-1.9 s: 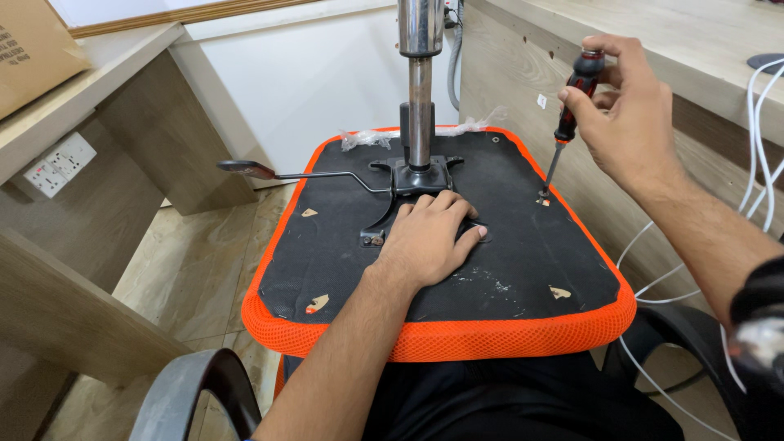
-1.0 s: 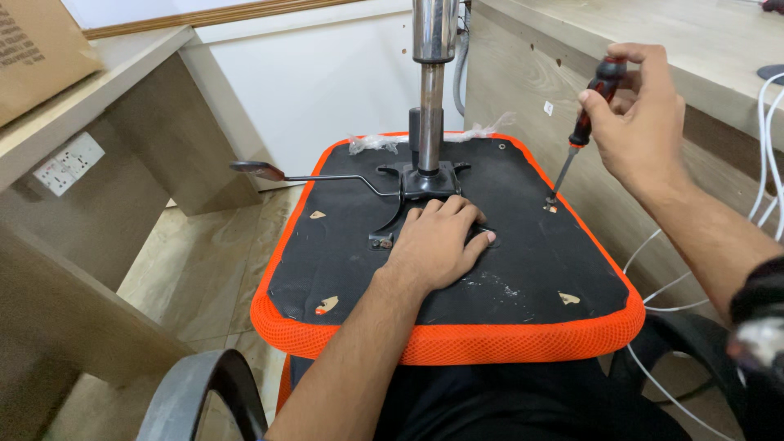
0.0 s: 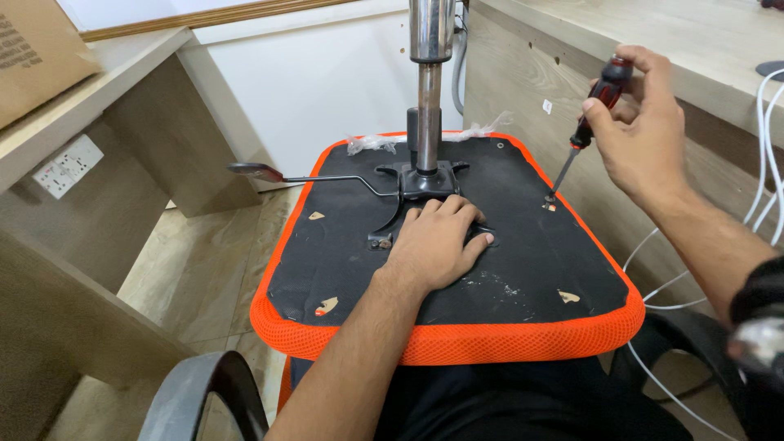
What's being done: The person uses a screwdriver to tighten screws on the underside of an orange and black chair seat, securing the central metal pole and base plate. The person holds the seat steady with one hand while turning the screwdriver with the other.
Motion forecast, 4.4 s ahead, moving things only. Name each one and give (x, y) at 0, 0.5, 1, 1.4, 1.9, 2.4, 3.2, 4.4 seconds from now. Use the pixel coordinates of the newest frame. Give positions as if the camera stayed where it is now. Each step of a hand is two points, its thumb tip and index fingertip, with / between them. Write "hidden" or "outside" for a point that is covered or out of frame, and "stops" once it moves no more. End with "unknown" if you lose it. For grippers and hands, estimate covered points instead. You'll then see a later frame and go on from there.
red and black screwdriver: (588, 125) (589, 125) (577, 124) (570, 124) (571, 124) (578, 125) (585, 126) (568, 125)
right hand: (593, 105)/(625, 59) (595, 108)/(625, 52) (582, 111)/(604, 52) (570, 114)/(588, 56) (571, 108)/(590, 61) (576, 101)/(606, 58) (574, 109)/(617, 59) (568, 100)/(590, 56)

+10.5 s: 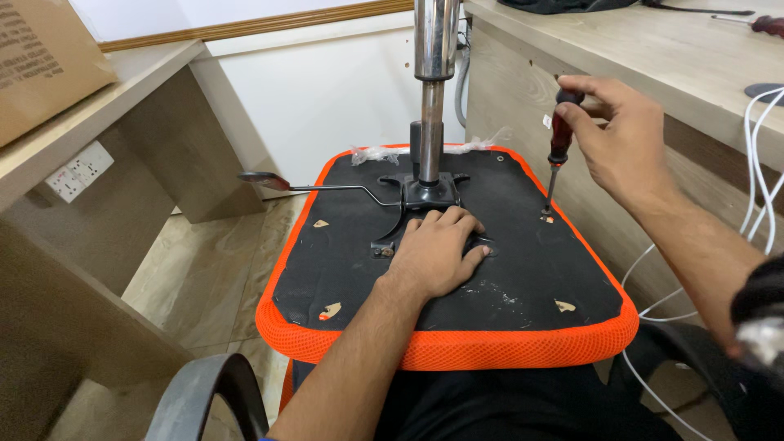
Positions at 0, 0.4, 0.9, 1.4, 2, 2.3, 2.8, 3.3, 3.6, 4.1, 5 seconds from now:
right hand: (564, 112)/(563, 85) (575, 108)/(575, 81) (565, 108)/(573, 81) (567, 107)/(576, 83) (576, 102)/(574, 81) (565, 106)/(574, 84) (571, 103)/(569, 81) (574, 101)/(571, 79) (566, 109)/(580, 82) (576, 105)/(571, 80) (569, 109)/(574, 83)

